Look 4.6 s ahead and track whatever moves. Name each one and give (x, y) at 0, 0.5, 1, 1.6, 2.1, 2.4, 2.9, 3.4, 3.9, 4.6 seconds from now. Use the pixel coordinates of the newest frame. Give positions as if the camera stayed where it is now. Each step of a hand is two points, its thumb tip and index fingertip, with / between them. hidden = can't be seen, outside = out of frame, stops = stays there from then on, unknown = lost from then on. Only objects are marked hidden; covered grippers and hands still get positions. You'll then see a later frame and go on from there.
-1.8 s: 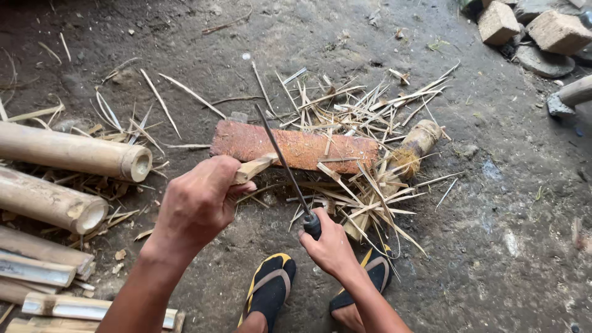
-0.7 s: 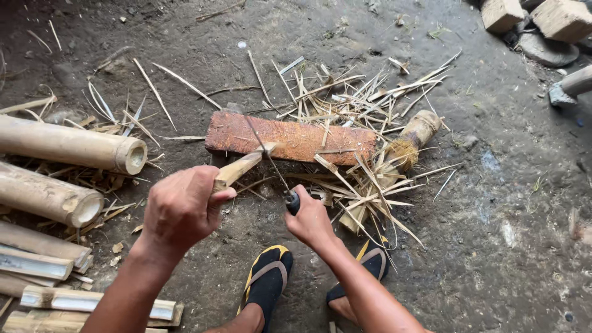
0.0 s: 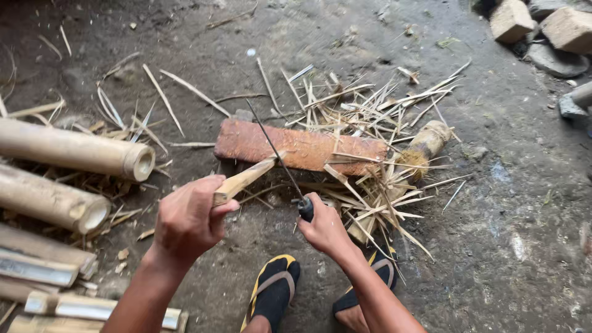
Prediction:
machete with black handle: (282, 165) (262, 197) (285, 184) (289, 181) (285, 179) (294, 169) (296, 189) (277, 168) (276, 170) (276, 153)
split bamboo slat: (242, 179) (243, 179) (245, 179) (239, 177) (237, 169) (242, 165) (244, 161) (238, 167) (230, 158) (226, 153)
left hand: (231, 197)/(216, 179) (225, 198)/(209, 182) (217, 204)/(204, 188) (215, 197)/(202, 186) (214, 183)/(200, 179) (208, 169)/(198, 170) (224, 168)/(211, 153) (228, 179)/(206, 158) (220, 162)/(195, 149) (219, 155)/(192, 148)
right hand: (303, 223)/(308, 207) (293, 243)/(294, 227) (302, 226)/(305, 209) (306, 228)/(310, 216) (302, 230)/(303, 214) (298, 209)/(303, 200) (296, 242)/(303, 230) (288, 227)/(293, 217) (294, 230)/(298, 226) (284, 213)/(291, 199)

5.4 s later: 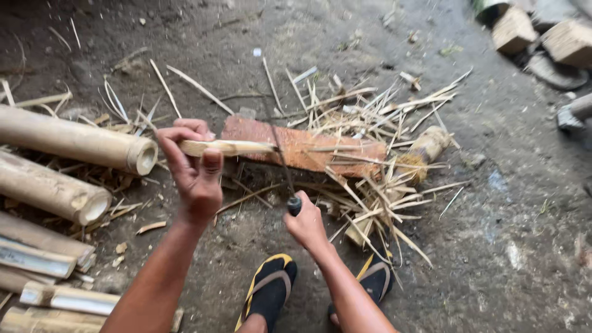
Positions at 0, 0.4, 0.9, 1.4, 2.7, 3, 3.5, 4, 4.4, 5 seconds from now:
machete with black handle: (282, 159) (261, 157) (268, 169) (288, 159) (186, 206) (183, 199) (151, 213) (224, 171) (343, 175) (341, 179)
split bamboo slat: (227, 148) (231, 147) (228, 144) (220, 110) (117, 294) stops
thick hollow bamboo tube: (46, 187) (46, 187) (46, 187) (46, 187) (46, 187) (46, 187) outside (43, 276) (227, 171) (396, 152)
left hand: (223, 151)/(201, 140) (236, 149)/(207, 145) (217, 141)/(192, 144) (245, 114)/(220, 111) (150, 194)/(139, 193) (130, 177)/(104, 176) (69, 182)/(55, 207) (178, 257)/(183, 248) (287, 192)/(259, 149) (361, 108)/(322, 61)
right hand: (289, 210)/(295, 203) (277, 229)/(284, 217) (274, 219)/(281, 210) (283, 210)/(291, 200) (199, 253)/(210, 242) (193, 247)/(204, 236) (168, 262)/(183, 250) (226, 227)/(240, 218) (325, 224)/(336, 219) (328, 217)/(337, 211)

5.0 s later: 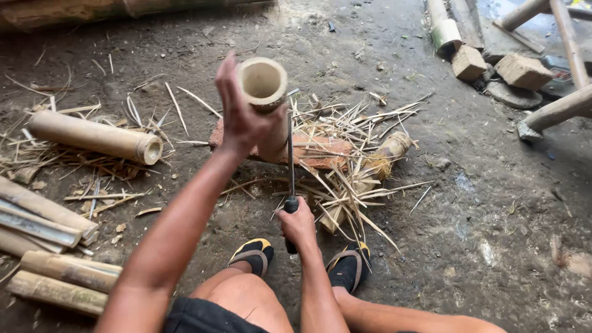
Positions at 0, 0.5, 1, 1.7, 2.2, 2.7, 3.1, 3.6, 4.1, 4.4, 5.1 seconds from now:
machete with black handle: (291, 176) (295, 170) (294, 162) (336, 104) (345, 100) (295, 148) (287, 164) (300, 135) (301, 139) (284, 167) (302, 156)
thick hollow bamboo tube: (268, 111) (260, 114) (286, 104) (292, 102) (290, 100) (292, 93) (249, 112) (274, 108) (291, 104) (292, 104) (288, 112)
left hand: (286, 102)/(236, 58) (264, 96)/(240, 59) (307, 86)/(287, 45) (308, 86)/(290, 53) (307, 87)/(291, 52) (305, 78)/(289, 49) (256, 114)/(240, 42) (286, 104)/(264, 63) (305, 93)/(281, 61) (302, 94)/(280, 62) (299, 110)/(285, 65)
right hand: (278, 210)/(289, 206) (284, 205)/(295, 202) (284, 184)/(295, 180) (300, 165)/(307, 166) (301, 162)/(307, 164) (284, 177)/(289, 177) (285, 199)/(292, 197) (291, 185)/(299, 187) (289, 171)/(296, 167) (277, 171)/(285, 169) (296, 180)/(303, 177)

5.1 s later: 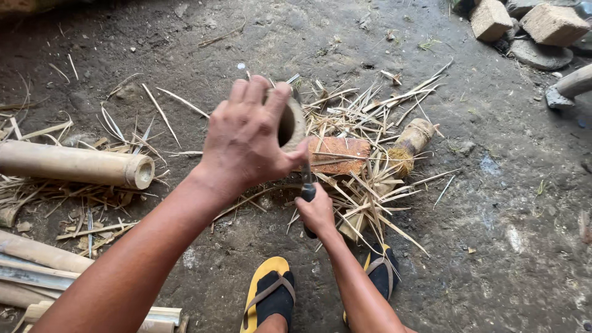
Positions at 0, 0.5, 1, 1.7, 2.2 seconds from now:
machete with black handle: (306, 166) (298, 181) (297, 188) (346, 116) (339, 130)
thick hollow bamboo tube: (287, 125) (291, 127) (291, 135) (290, 136) (291, 140)
left hand: (305, 141)/(283, 89) (306, 137)/(284, 86) (308, 148)/(283, 96) (313, 152)/(284, 101) (314, 154)/(286, 100)
right hand: (302, 193)/(309, 188) (287, 196)/(293, 189) (286, 196)/(291, 188) (296, 183)/(300, 182) (287, 186)/(296, 179)

